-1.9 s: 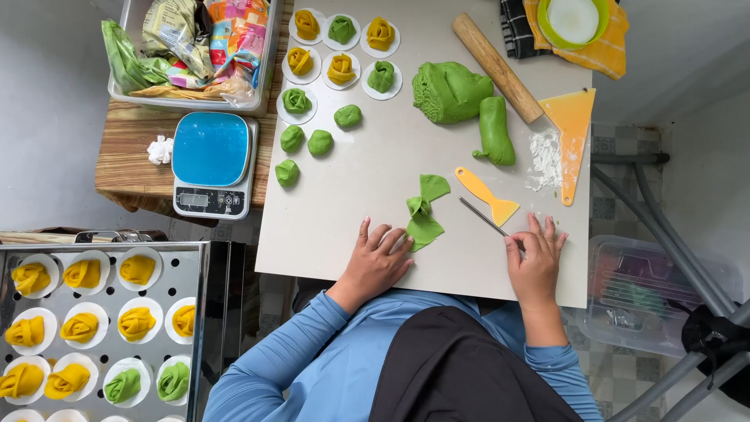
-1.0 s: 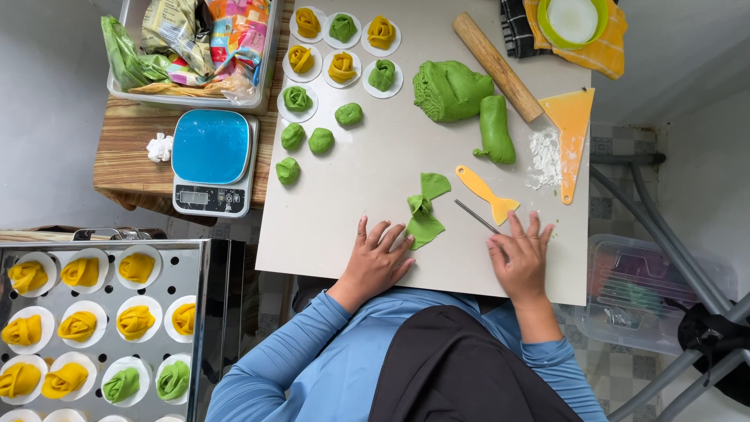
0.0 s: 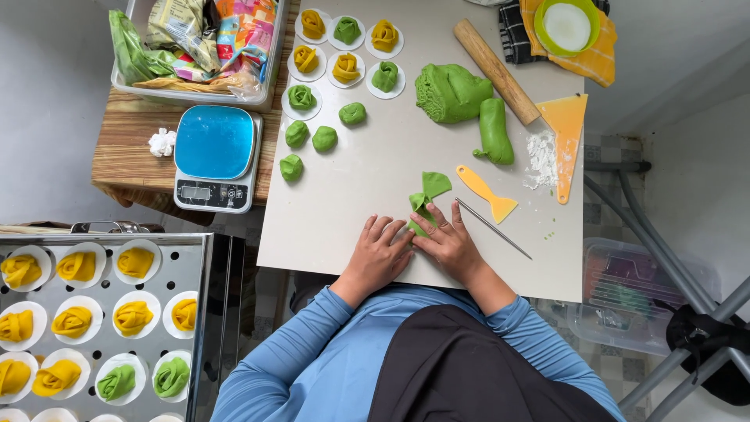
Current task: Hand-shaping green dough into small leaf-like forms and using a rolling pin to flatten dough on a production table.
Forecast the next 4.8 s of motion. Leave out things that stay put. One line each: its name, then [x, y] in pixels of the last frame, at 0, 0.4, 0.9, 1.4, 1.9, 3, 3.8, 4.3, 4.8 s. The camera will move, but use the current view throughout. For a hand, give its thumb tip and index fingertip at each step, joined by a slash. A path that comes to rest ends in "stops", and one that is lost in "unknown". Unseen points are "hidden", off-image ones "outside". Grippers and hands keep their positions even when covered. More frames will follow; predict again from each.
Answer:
left hand: [411, 251]/[413, 233] [410, 236]/[408, 236] [410, 238]/[409, 232] [411, 237]/[409, 230] [411, 233]/[411, 225] [405, 223]/[405, 217] [413, 216]/[406, 204] [410, 213]/[407, 207] [406, 211]/[409, 204]
right hand: [409, 246]/[413, 239] [411, 239]/[415, 233] [416, 232]/[418, 227] [420, 230]/[420, 226] [428, 229]/[428, 226] [430, 221]/[429, 219] [433, 212]/[430, 205] [430, 206]/[432, 205] [432, 203]/[437, 204]

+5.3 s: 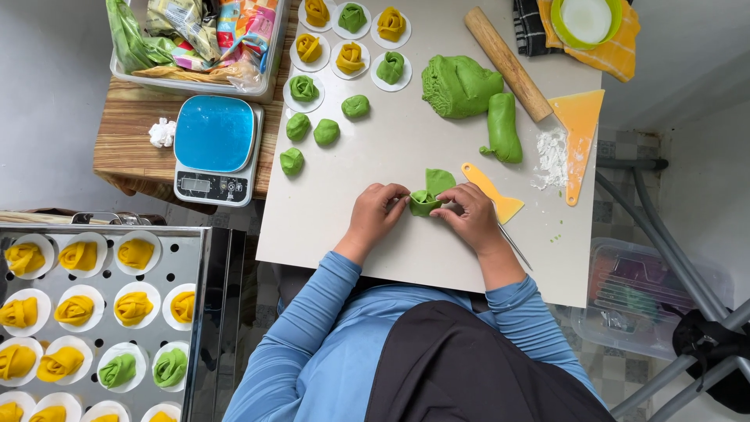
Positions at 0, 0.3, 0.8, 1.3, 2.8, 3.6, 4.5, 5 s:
left hand: [406, 199]/[406, 195] [406, 197]/[407, 190] [406, 199]/[410, 185] [412, 210]/[408, 201] [403, 199]/[403, 196] [396, 205]/[410, 194] [430, 176]/[432, 170] [428, 175]/[433, 167]
right hand: [429, 211]/[439, 200] [428, 207]/[439, 196] [435, 201]/[441, 200] [435, 205]/[440, 205] [442, 194]/[441, 195] [448, 189]/[443, 174] [445, 179]/[451, 174] [442, 177]/[448, 175]

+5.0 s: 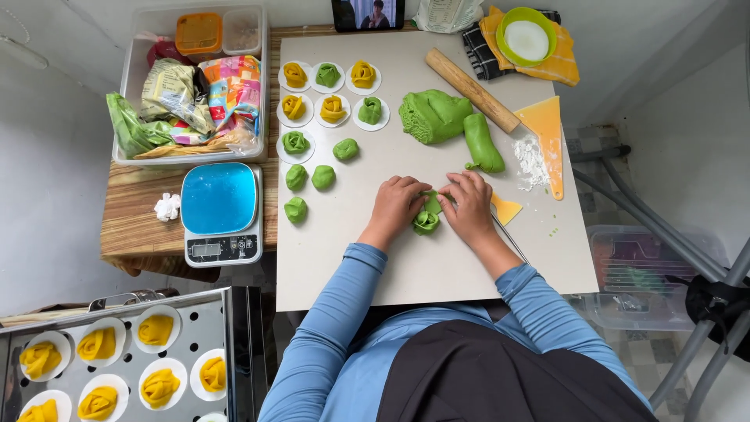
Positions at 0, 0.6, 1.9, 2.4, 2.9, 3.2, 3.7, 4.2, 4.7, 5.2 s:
left hand: [425, 197]/[428, 189] [426, 200]/[428, 193] [432, 198]/[430, 195] [428, 199]/[426, 199] [429, 203]/[428, 196] [429, 204]/[428, 199] [422, 202]/[422, 197] [416, 208]/[419, 202] [416, 211]/[414, 208] [419, 217]/[418, 203]

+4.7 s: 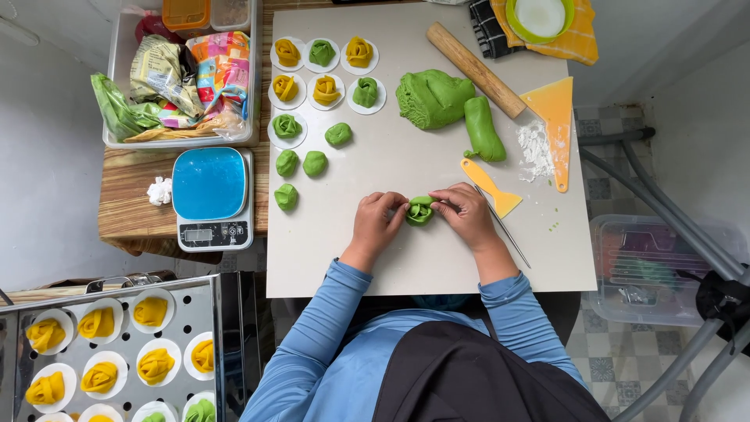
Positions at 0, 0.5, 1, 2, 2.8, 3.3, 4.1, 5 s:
left hand: [406, 205]/[405, 202] [409, 212]/[408, 197] [412, 224]/[409, 198] [403, 225]/[400, 199] stops

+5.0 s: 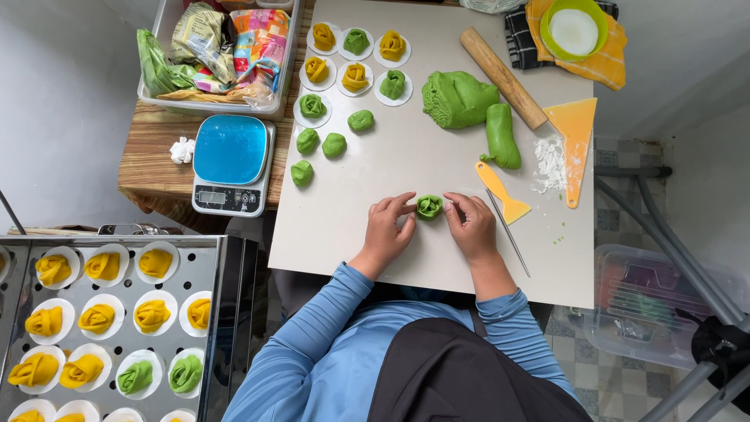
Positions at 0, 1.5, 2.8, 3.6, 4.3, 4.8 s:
green dough rose: [429, 207] [427, 204] [427, 204] [432, 208] [432, 209] [403, 193]
round white paper liner: hidden [570, 20] [428, 164] [397, 204] [385, 198] [384, 195]
left hand: [411, 216]/[415, 194] [400, 201]/[401, 180] [383, 208]/[400, 184] [383, 199]/[382, 179] [382, 206]/[363, 177] [384, 216]/[376, 200]
right hand: [448, 202]/[443, 195] [557, 35]/[573, 15] [437, 167]/[439, 170] [421, 226]/[446, 182] [420, 220]/[438, 189] [395, 205]/[416, 166]

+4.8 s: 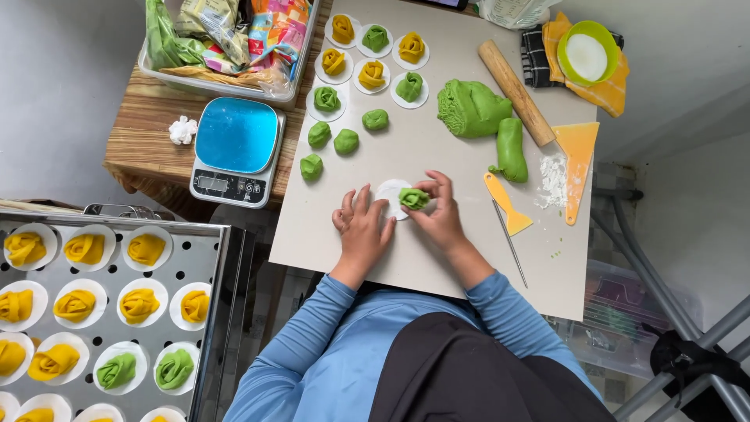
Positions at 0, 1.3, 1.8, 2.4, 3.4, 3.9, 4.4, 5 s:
green dough rose: [412, 198] [399, 192] [398, 192] [399, 195] [397, 150] [374, 107] stops
round white paper liner: [394, 199] [393, 195] [395, 195] [397, 195] [394, 151] [372, 110] stops
small green dough ball: [375, 120] [375, 120] [375, 120] [380, 118] [345, 143] stops
small green dough ball: [346, 142] [346, 142] [346, 142] hidden [324, 147] [339, 157] [395, 176] [429, 176]
left hand: [392, 220]/[385, 204] [392, 219]/[382, 203] [393, 219]/[383, 201] [384, 141]/[375, 109] [316, 161]/[308, 132] [348, 152]/[337, 144] [388, 163]/[394, 178] [420, 162]/[418, 164]
right hand: [404, 210]/[430, 173] [389, 202]/[403, 169] [388, 203]/[399, 173] [396, 216]/[418, 185] [383, 202]/[394, 167] [360, 162]/[372, 125] [403, 195]/[400, 162] [424, 184]/[435, 176]

